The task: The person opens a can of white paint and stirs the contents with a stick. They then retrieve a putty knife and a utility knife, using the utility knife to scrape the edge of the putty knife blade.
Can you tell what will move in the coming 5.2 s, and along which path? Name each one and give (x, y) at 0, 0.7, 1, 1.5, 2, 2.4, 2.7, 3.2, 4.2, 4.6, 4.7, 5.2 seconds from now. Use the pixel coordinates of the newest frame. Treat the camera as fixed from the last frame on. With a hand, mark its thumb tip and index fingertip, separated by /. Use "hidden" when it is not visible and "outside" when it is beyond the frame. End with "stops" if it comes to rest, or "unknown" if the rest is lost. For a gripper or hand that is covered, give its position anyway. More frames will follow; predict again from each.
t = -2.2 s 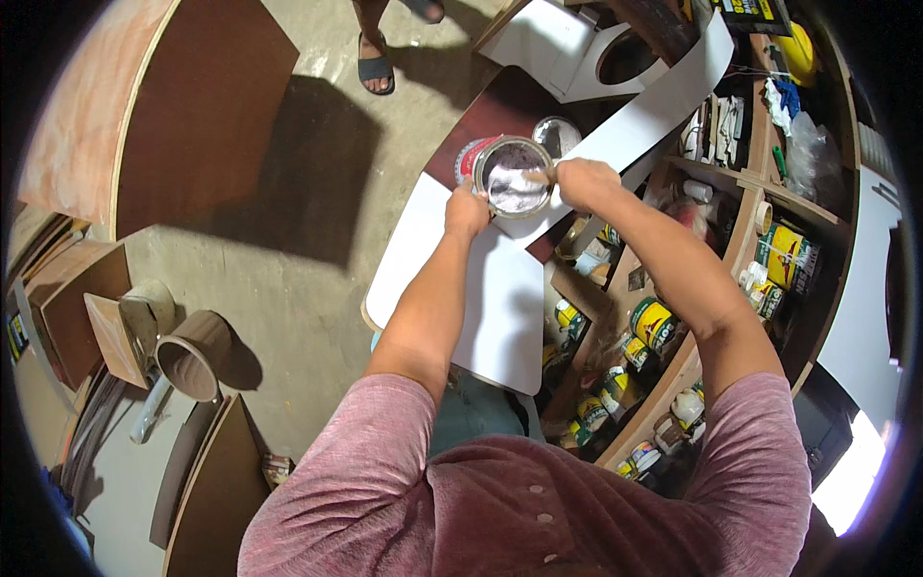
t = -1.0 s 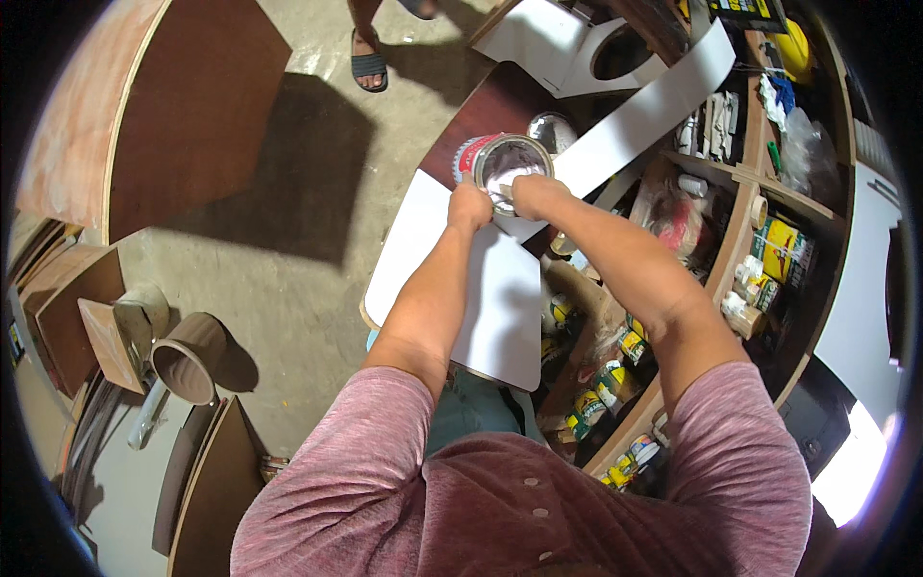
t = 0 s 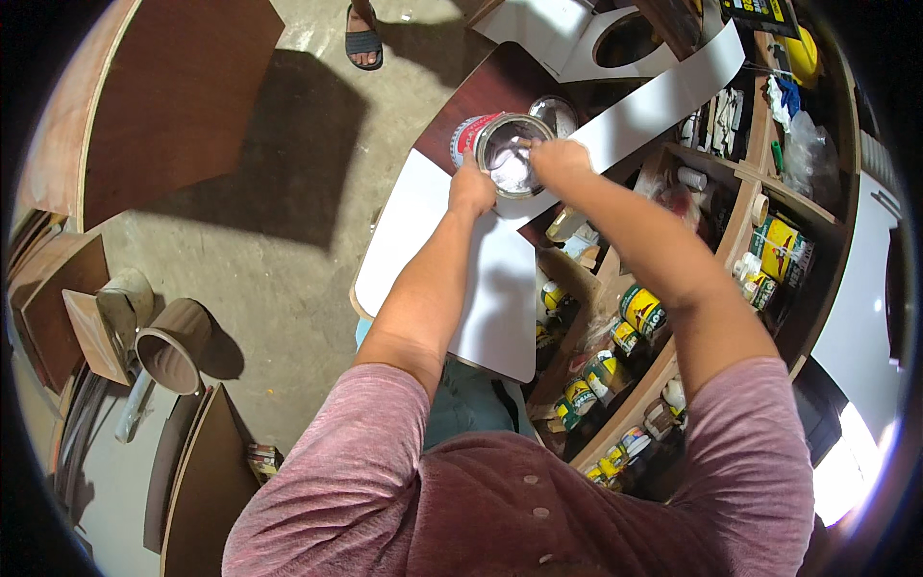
wooden stir stick: (525, 146) (517, 174) (540, 144) (540, 169) (524, 169) (533, 167) (545, 161) (540, 180) (553, 147) (535, 179) (544, 174) (532, 175)
left hand: (488, 179)/(465, 153) (489, 179)/(466, 154) (499, 182)/(474, 159) (499, 180)/(476, 157) (503, 180)/(476, 153) (499, 181)/(474, 157) (499, 182)/(475, 159) (498, 181)/(475, 156) (502, 185)/(479, 159) stops
right hand: (545, 166)/(543, 159) (542, 189)/(540, 185) (571, 168)/(566, 161) (567, 172)/(546, 165) (546, 172)/(536, 170) (552, 179)/(543, 172) (569, 167)/(556, 165) (572, 193)/(555, 183) (569, 160)/(572, 159) (559, 188)/(553, 190) (568, 181)/(545, 177) (554, 185)/(553, 181)

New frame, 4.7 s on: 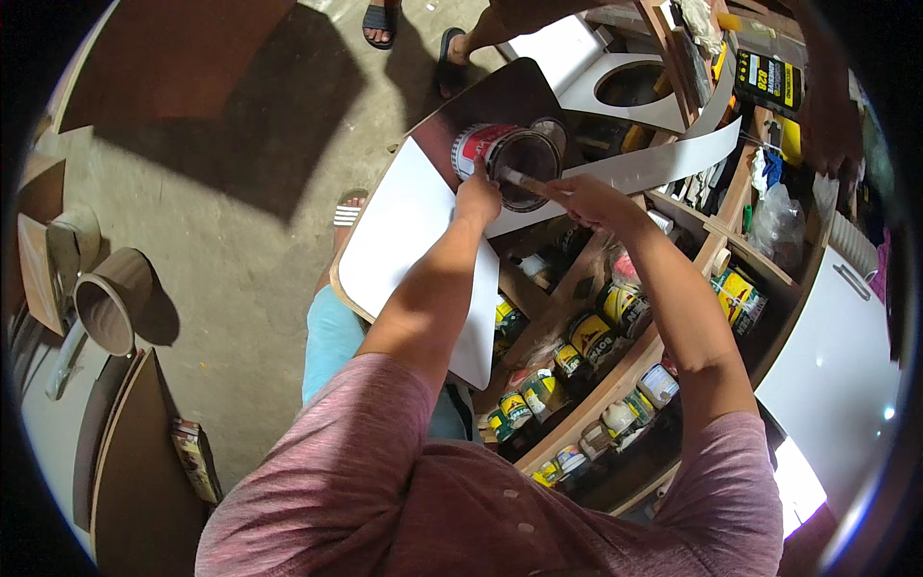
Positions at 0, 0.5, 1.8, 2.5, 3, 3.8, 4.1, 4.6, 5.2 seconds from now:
open paint can with red label: (509, 164) (507, 164) (510, 166) (512, 165) (514, 165) (531, 176) (531, 176) (531, 176) (512, 166)
wooden stir stick: (538, 188) (521, 186) (537, 189) (546, 175) (549, 177) (558, 215) (529, 213) (550, 248) (532, 227)
left hand: (493, 186)/(474, 159) (496, 186)/(474, 160) (494, 186)/(473, 160) (494, 187)/(475, 158) (497, 186)/(477, 159) (455, 226)/(442, 199) (326, 332)/(316, 304) (473, 194)/(455, 180) (479, 170)/(477, 171)
right hand: (559, 199)/(538, 191) (541, 199)/(539, 196) (565, 202)/(541, 192) (562, 189)/(550, 183) (563, 192)/(551, 184) (569, 243)/(566, 234) (529, 240)/(524, 235) (556, 280)/(552, 271) (539, 272)/(541, 251)

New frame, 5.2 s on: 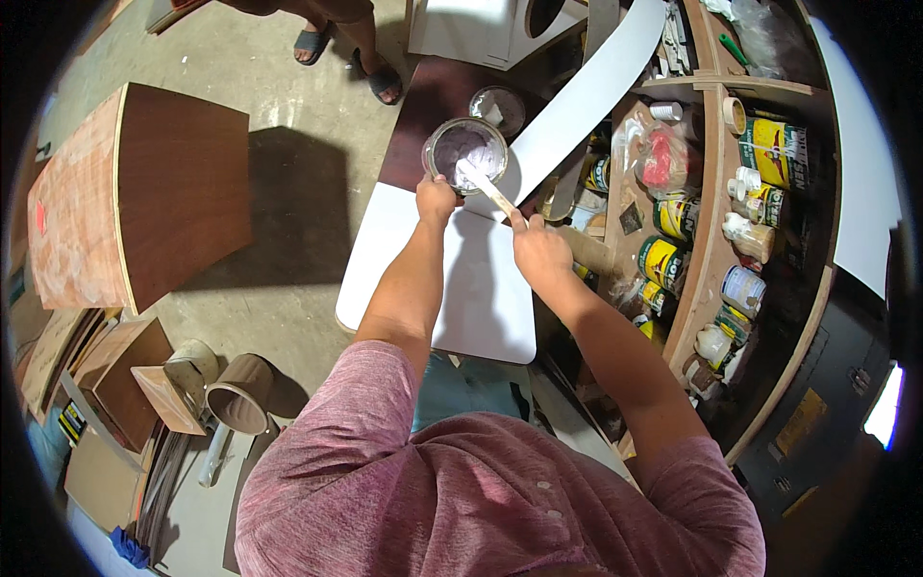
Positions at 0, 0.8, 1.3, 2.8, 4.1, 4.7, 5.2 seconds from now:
wooden stir stick: (499, 199) (514, 176) (522, 207) (530, 197) (531, 211) (527, 201) (542, 211)
right hand: (527, 236)/(523, 215) (552, 207)/(537, 181) (564, 247)/(546, 220) (572, 235)/(560, 209) (575, 251)/(563, 224) (558, 234)/(552, 207) (573, 253)/(569, 224)

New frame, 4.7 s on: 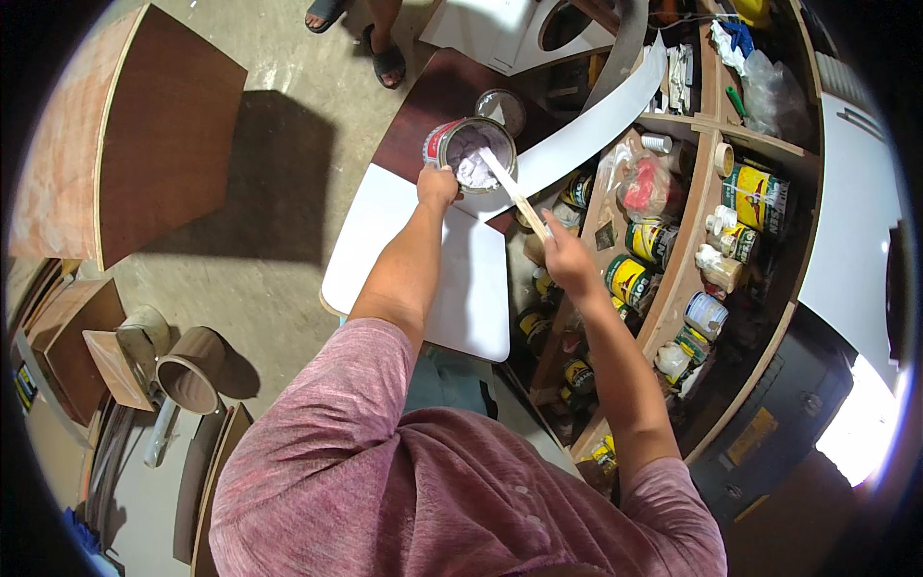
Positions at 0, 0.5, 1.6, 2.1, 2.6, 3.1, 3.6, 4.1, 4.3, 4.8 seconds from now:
wooden stir stick: (524, 205) (533, 216) (505, 284) (491, 302) (447, 318) (438, 215) (433, 184) (449, 183) (452, 186) (477, 198)
dark flat putty knife blade: (604, 237) (604, 237) (604, 237) (604, 237) (604, 237) (604, 237) (601, 233) (615, 255) (594, 276) (562, 402)
left hand: (449, 166)/(442, 166) (445, 165)/(445, 171) (508, 318)/(502, 304) (501, 335)/(495, 326) (447, 361)/(436, 367) (438, 242)/(423, 252) (445, 199)/(420, 200) (453, 198)/(410, 177) (448, 201)/(411, 182) (533, 389)/(519, 373)
right hand: (550, 240)/(547, 214) (558, 259)/(557, 232) (524, 323)/(507, 318) (538, 318)/(533, 314) (560, 270)/(569, 264) (579, 244)/(594, 242) (584, 242)/(596, 240) (606, 261)/(610, 261) (591, 287)/(593, 284) (534, 406)/(539, 391)

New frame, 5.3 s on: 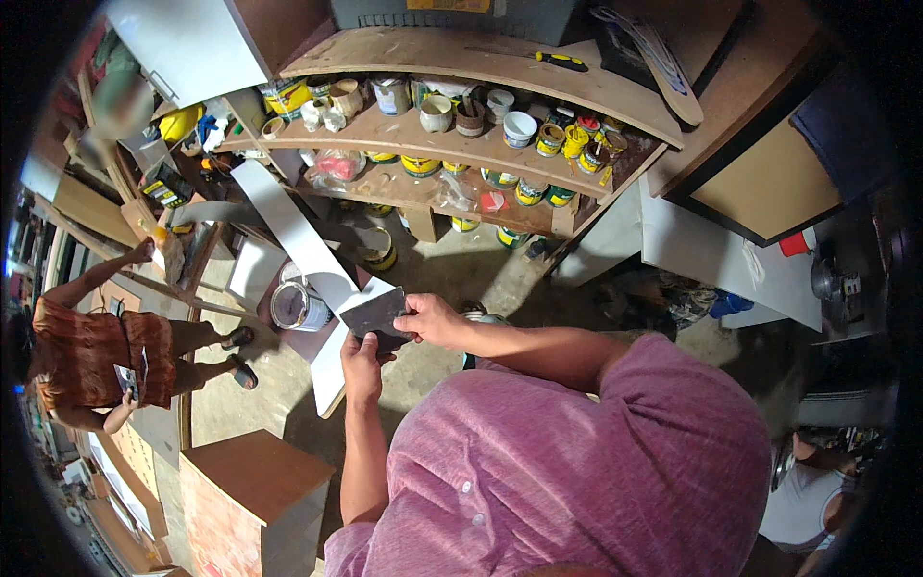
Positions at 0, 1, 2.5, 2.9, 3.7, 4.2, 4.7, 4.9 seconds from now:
dark flat putty knife blade: (378, 319) (415, 225) (457, 77) stops
file-like blade tool with yellow and black handle: (538, 56) (538, 56) (498, 96) (496, 92) (493, 99) (492, 90) (491, 83) (489, 83)
left hand: (368, 330)/(377, 325) (377, 220)/(392, 234) (453, 86)/(465, 95) (458, 91)/(471, 101) (448, 96)/(455, 105) (444, 94)/(448, 100) (441, 85)/(444, 91) (442, 88)/(447, 92)
right hand: (393, 322)/(400, 325) (422, 215)/(424, 217) (522, 117)/(499, 95) (516, 121)/(498, 95) (517, 118)/(497, 95) (513, 117)/(497, 91) (508, 109)/(492, 85) (508, 108)/(492, 84)

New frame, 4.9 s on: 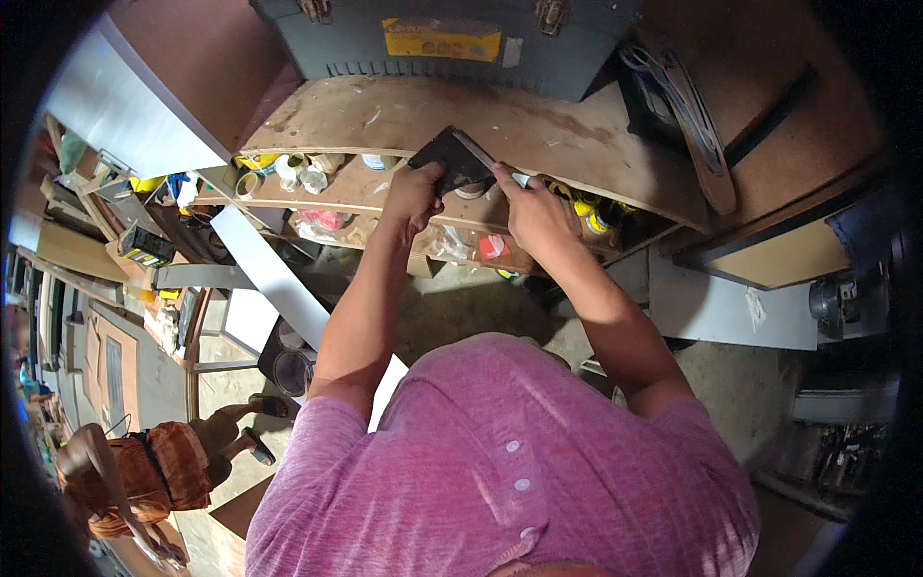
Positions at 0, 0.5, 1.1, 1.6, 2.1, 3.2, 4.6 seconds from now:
dark flat putty knife blade: (450, 160) (448, 163) (451, 203) (458, 257) (492, 269) (437, 302) (433, 305)
file-like blade tool with yellow and black handle: (499, 170) (490, 167) (575, 128) stops
left hand: (439, 164)/(444, 168) (434, 167)/(439, 165) (457, 219)/(447, 209) (455, 260)/(457, 261) (471, 250)/(477, 247) (408, 285)/(416, 271) (409, 288)/(417, 274)
right hand: (522, 201)/(501, 166) (519, 189)/(491, 156) (511, 163)/(509, 127) (471, 262)/(476, 252) (491, 274)/(485, 261) (466, 341)/(428, 302) (471, 344)/(434, 299)

